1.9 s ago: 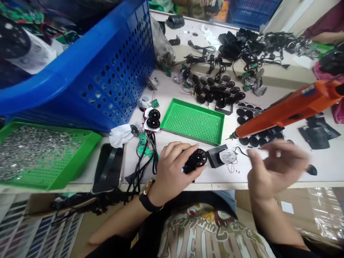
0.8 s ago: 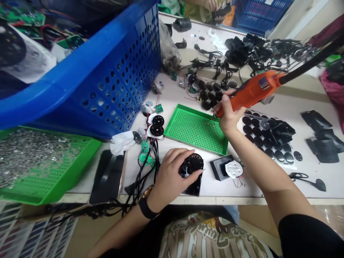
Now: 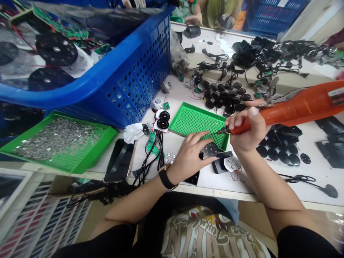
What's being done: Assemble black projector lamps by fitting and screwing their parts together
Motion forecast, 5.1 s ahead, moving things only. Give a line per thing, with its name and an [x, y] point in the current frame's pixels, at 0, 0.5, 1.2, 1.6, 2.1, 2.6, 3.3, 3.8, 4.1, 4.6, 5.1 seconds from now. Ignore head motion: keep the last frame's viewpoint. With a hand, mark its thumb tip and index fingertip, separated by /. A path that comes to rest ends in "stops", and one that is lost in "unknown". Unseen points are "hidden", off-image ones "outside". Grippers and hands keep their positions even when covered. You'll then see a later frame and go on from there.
orange electric screwdriver: [288, 113] [338, 122] outside outside outside outside outside outside outside outside [328, 168]
black perforated disc: [210, 150] [218, 146] [229, 179] [230, 180] [230, 180] [232, 179] [237, 185] [234, 184] [233, 178] [235, 161] [236, 164]
left hand: [216, 157]/[213, 142] [223, 156]/[223, 141] [227, 186]/[239, 172] [228, 186]/[240, 173] [230, 187]/[240, 172] [233, 188]/[242, 172] [242, 205]/[244, 176] [233, 191]/[247, 175] [234, 186]/[242, 170] [242, 170]/[238, 155] [238, 171]/[240, 157]
right hand: [251, 107]/[251, 105] [290, 114]/[283, 112] [316, 161]/[303, 155] [318, 161]/[309, 155] [322, 165]/[317, 161] [323, 167]/[318, 158] [320, 176]/[317, 165] [325, 176]/[321, 165] [332, 168]/[330, 159] [318, 157]/[317, 151] [298, 156]/[297, 149]

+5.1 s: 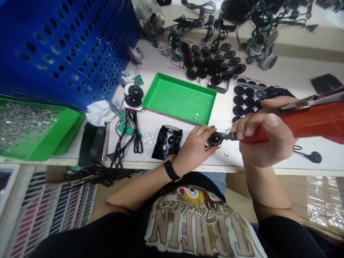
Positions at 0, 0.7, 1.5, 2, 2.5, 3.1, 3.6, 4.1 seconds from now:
orange electric screwdriver: hidden hidden hidden hidden hidden [300, 64] [289, 51] [289, 51]
black perforated disc: [216, 139] [216, 139] [216, 141] [216, 140] [215, 140] [211, 138] [209, 145] [202, 150]
white motor and LED module with wires: hidden hidden hidden hidden hidden [211, 145] [212, 157] [206, 161]
left hand: [218, 146]/[220, 131] [217, 146]/[219, 130] [216, 146]/[220, 131] [214, 146]/[221, 133] [215, 146]/[220, 132] [215, 146]/[213, 131] [213, 158]/[215, 138] [204, 166]/[210, 147]
right hand: [267, 115]/[269, 107] [270, 131]/[261, 132] [256, 136]/[260, 133] [249, 137]/[258, 130] [252, 134]/[260, 127] [257, 96]/[284, 80] [223, 152]/[219, 152] [217, 158]/[214, 160]

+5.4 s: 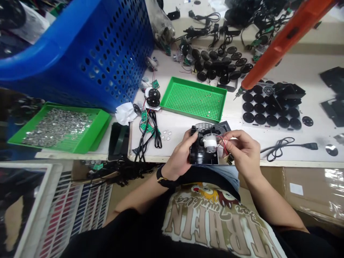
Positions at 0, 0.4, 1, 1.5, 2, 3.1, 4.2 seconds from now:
left hand: [200, 132]/[202, 128] [203, 132]/[206, 125] [200, 129]/[209, 129] [199, 128]/[210, 131] [200, 127]/[209, 130] [204, 131]/[207, 132] [204, 130]/[206, 127]
right hand: [220, 140]/[225, 141] [217, 141]/[221, 141] [215, 138]/[218, 139] [214, 136]/[216, 138] [213, 135]/[215, 138] [216, 137]/[216, 141] [216, 139]/[216, 141]

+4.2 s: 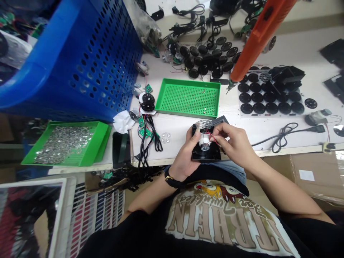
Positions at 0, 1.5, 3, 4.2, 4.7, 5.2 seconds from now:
white motor and LED module with wires: [204, 141] [203, 141] [205, 143] [201, 141] [207, 131] [205, 138]
left hand: [199, 128]/[202, 124] [193, 126]/[199, 126] [198, 130]/[200, 125] [191, 127]/[202, 125] unknown
right hand: [213, 136]/[214, 138] [213, 134]/[213, 137] [215, 137]/[215, 140] [212, 135]/[212, 137] [215, 127]/[218, 129] [215, 132]/[220, 133]

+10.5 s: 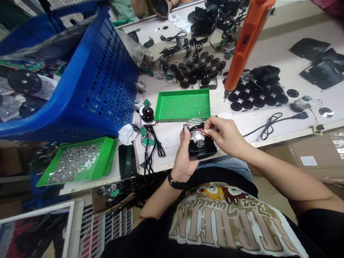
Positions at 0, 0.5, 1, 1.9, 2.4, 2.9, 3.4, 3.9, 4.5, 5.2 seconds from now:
white motor and LED module with wires: [199, 139] [199, 140] [199, 140] [200, 148] [199, 148] [198, 147] [199, 149] [199, 149] stops
black lamp housing shell: [202, 143] [202, 143] [201, 144] [198, 142] [198, 145] [194, 144] [197, 145] [199, 148] [198, 146] [203, 149]
left hand: [187, 125]/[194, 123] [189, 126]/[193, 123] [190, 128]/[194, 125] [188, 152]/[187, 124] [199, 151]/[190, 128] [197, 146]/[186, 129] [208, 155]/[191, 130] [209, 152]/[195, 134] [206, 153]/[192, 131] [207, 148]/[195, 131]
right hand: [207, 130]/[207, 133] [207, 131]/[208, 134] [208, 132]/[209, 135] [207, 149]/[206, 129] [207, 159]/[204, 130] [206, 148]/[204, 142] [207, 147]/[207, 148] [209, 146]/[208, 151] [211, 152]/[210, 136] [206, 146]/[199, 141]

